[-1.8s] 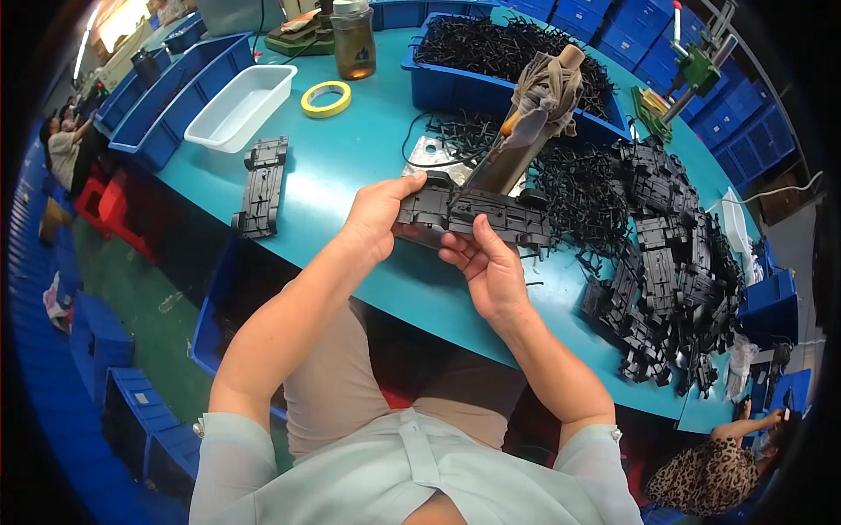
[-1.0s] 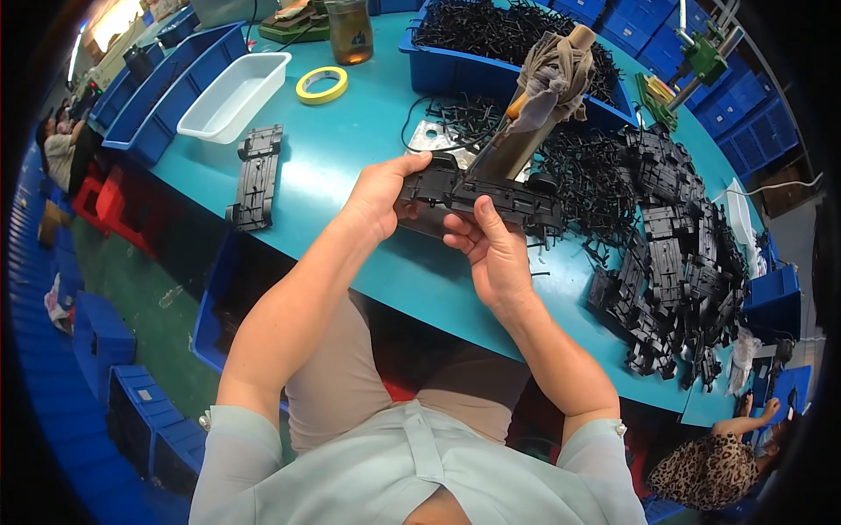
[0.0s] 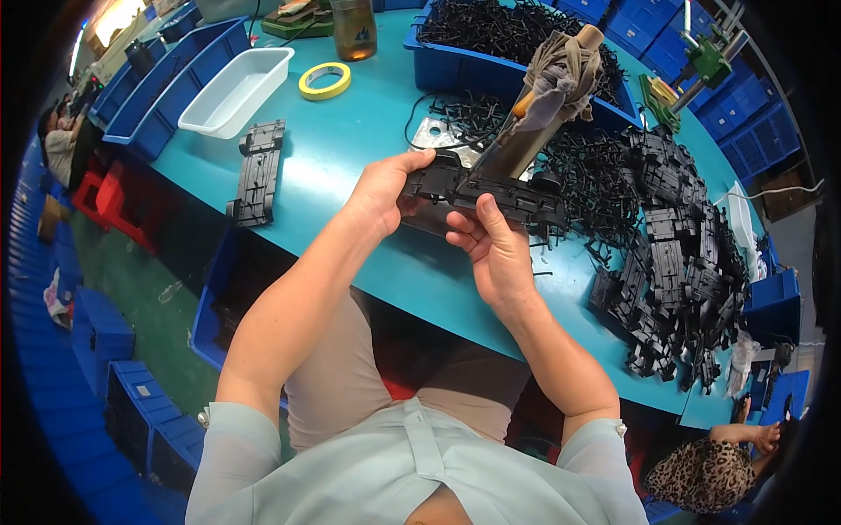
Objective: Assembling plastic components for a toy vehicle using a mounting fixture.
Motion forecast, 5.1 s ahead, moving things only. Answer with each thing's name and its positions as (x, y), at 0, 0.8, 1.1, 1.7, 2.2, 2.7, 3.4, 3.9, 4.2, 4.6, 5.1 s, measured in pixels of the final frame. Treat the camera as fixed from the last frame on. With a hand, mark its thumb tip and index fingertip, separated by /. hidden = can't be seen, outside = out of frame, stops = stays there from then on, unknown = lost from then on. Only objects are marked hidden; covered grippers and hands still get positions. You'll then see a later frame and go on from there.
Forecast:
black plastic toy car chassis: (484, 196) (490, 200) (489, 197) (490, 191) (483, 214) (475, 256) (404, 346) (420, 393) (420, 394) (417, 405) (403, 407)
right hand: (486, 197)/(472, 194) (498, 197)/(482, 194) (506, 196)/(485, 196) (509, 190)/(487, 192) (488, 214)/(485, 221) (457, 280)/(464, 251) (442, 335)/(409, 328) (440, 336)/(453, 334) (443, 339)/(465, 340) (456, 348)/(470, 349) (433, 358)/(447, 360)

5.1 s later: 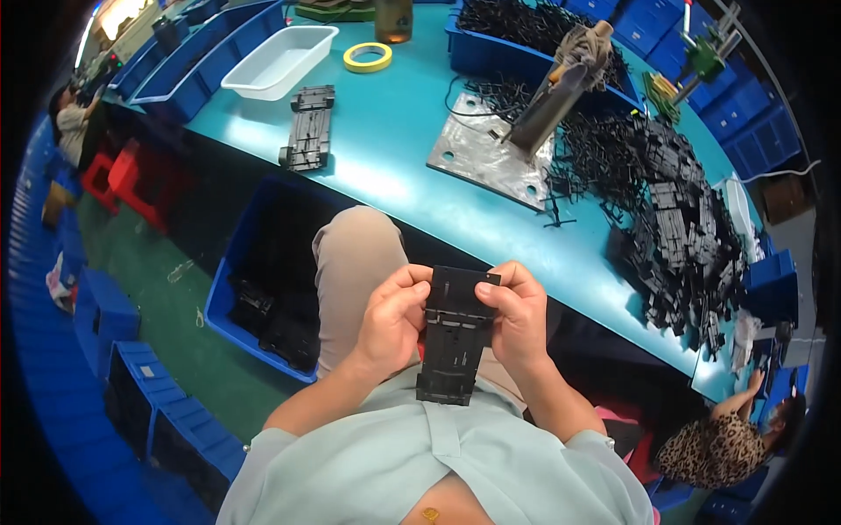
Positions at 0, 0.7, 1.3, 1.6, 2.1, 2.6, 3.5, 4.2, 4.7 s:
black plastic toy car chassis: (455, 336) (453, 339) (454, 346) (456, 339) (454, 341) (453, 344) (449, 346) (452, 341) (446, 280)
left hand: (424, 283)/(440, 276) (445, 285)/(441, 286) (447, 283)/(445, 288) (451, 287)/(455, 291) (433, 308)/(429, 298) (433, 311)/(430, 302) (423, 315)/(414, 303) (429, 305)/(433, 288) (427, 262)/(425, 253)
right hand: (483, 285)/(495, 287) (483, 292)/(494, 292) (483, 291)/(496, 291) (488, 293)/(498, 288) (475, 298)/(484, 298) (472, 300)/(480, 300) (464, 305)/(471, 303) (469, 300)/(476, 299) (440, 307)/(460, 261)

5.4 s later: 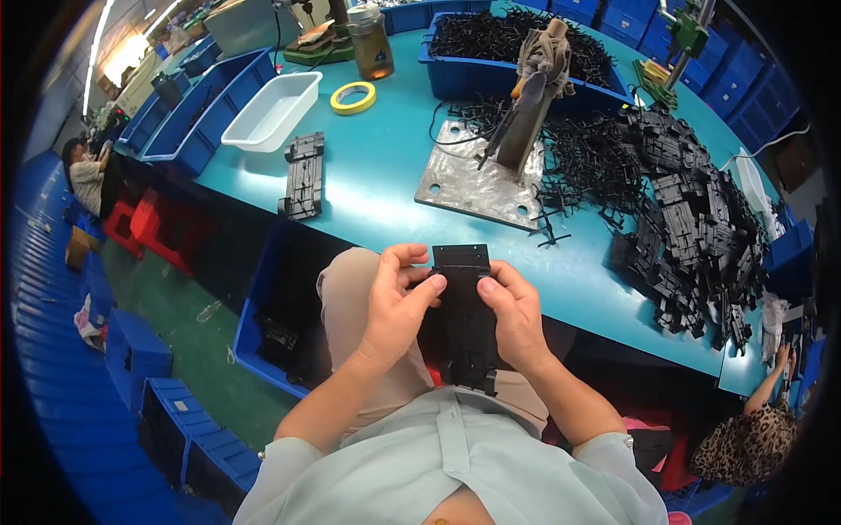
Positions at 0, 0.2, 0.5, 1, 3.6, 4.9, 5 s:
black plastic toy car chassis: (467, 315) (477, 306) (467, 290) (453, 249) (454, 241) stops
left hand: (435, 273)/(429, 251) (444, 262)/(455, 258) (448, 224)/(459, 229) (454, 175)/(471, 193) (459, 163)/(485, 187) (439, 167)/(458, 180) (435, 168)/(459, 180)
right hand: (484, 279)/(468, 269) (498, 259)/(478, 257) (505, 240)/(491, 243) (504, 197)/(500, 209) (517, 196)/(499, 201) (500, 182)/(484, 193) (500, 179)/(484, 191)

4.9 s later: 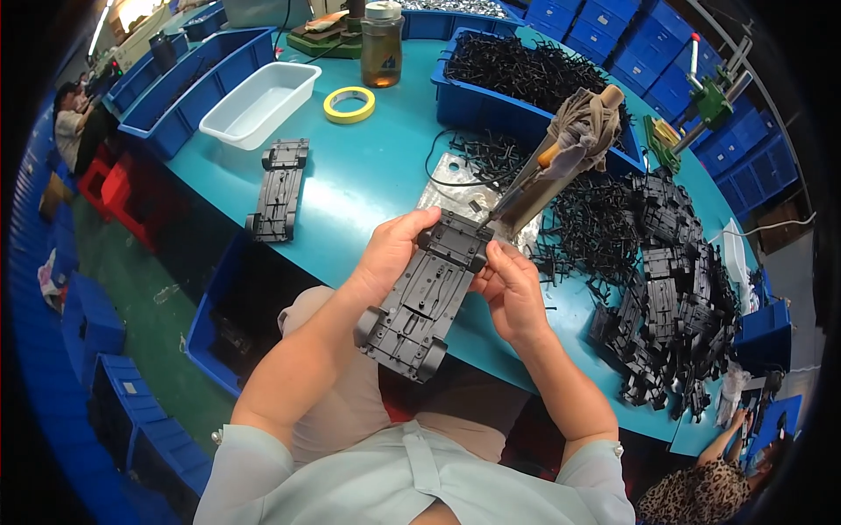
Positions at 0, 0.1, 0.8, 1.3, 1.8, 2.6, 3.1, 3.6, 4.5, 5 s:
black plastic toy car chassis: (426, 294) (427, 293) (425, 294) (427, 295) (432, 295) (433, 295) (427, 314) (434, 335) (427, 352) (436, 358)
left hand: (432, 212)/(448, 227) (426, 211)/(449, 226) (430, 208)/(449, 224) (429, 208)/(449, 225) (432, 205)/(449, 223) (432, 208)/(447, 226) (426, 243)/(426, 249) (433, 263)/(430, 275) (416, 297)/(415, 292) (415, 305)/(418, 299)
right hand: (496, 242)/(475, 249) (496, 240)/(475, 248) (497, 236)/(475, 243) (497, 235)/(478, 246) (501, 235)/(480, 245) (499, 236)/(479, 243) (477, 263)/(471, 258) (469, 274)/(465, 278) (450, 283)/(453, 298) (449, 291)/(443, 301)

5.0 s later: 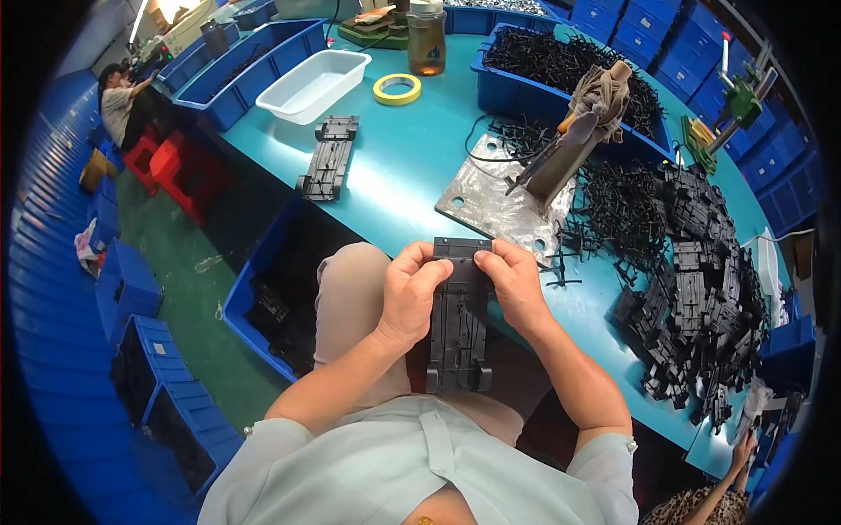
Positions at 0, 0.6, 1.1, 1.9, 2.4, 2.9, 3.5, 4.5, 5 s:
black plastic toy car chassis: (460, 315) (463, 314) (456, 304) (315, 158) stops
black plastic toy car chassis: (649, 312) (649, 312) (649, 312) (649, 312) (653, 304) (715, 294) (500, 348) (468, 317) (461, 305)
small black plastic cross-shaped piece: (562, 281) (562, 281) (562, 281) (562, 281) (562, 281) (562, 281) (562, 281) (541, 302) (463, 330)
left hand: (446, 263)/(448, 258) (450, 253)/(443, 269) (462, 253)/(464, 251) (327, 117)/(323, 102) (322, 130)/(323, 120) (424, 266)/(439, 257) (463, 361)/(476, 353) (439, 334)/(453, 327) (439, 324)/(445, 319)
right hand: (480, 258)/(473, 267) (480, 256)/(486, 272) (489, 246)/(488, 267) (568, 301)/(578, 283) (643, 338)/(655, 318) (751, 328)/(745, 320) (577, 306)/(567, 308) (562, 319)/(560, 306) (495, 345)/(482, 333)

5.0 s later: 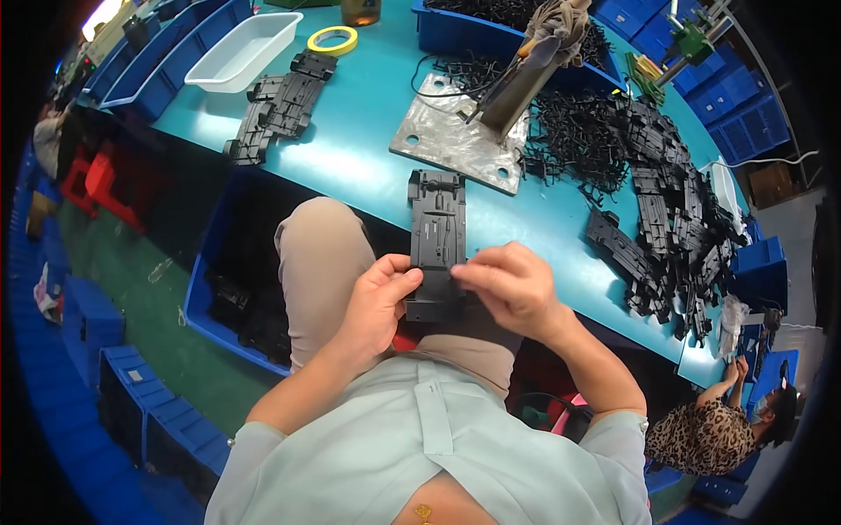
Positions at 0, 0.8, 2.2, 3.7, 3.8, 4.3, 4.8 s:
black plastic toy car chassis: (435, 245) (440, 246) (406, 240) (413, 256) (415, 254) (406, 238) (495, 259)
small black plastic cross-shaped piece: (444, 270) (434, 284) (416, 299) hidden hidden hidden hidden
left hand: (415, 270)/(419, 264) (415, 275)/(420, 268) (397, 286)/(398, 275) (410, 279)/(414, 276) (410, 278)/(415, 275) (403, 274)/(409, 266) (451, 279)/(455, 248)
right hand: (478, 281)/(465, 270) (454, 296)/(440, 286) (435, 286)/(437, 292) (429, 304)/(437, 295) (429, 304)/(438, 294) (431, 291)/(443, 269) (457, 283)/(462, 247)

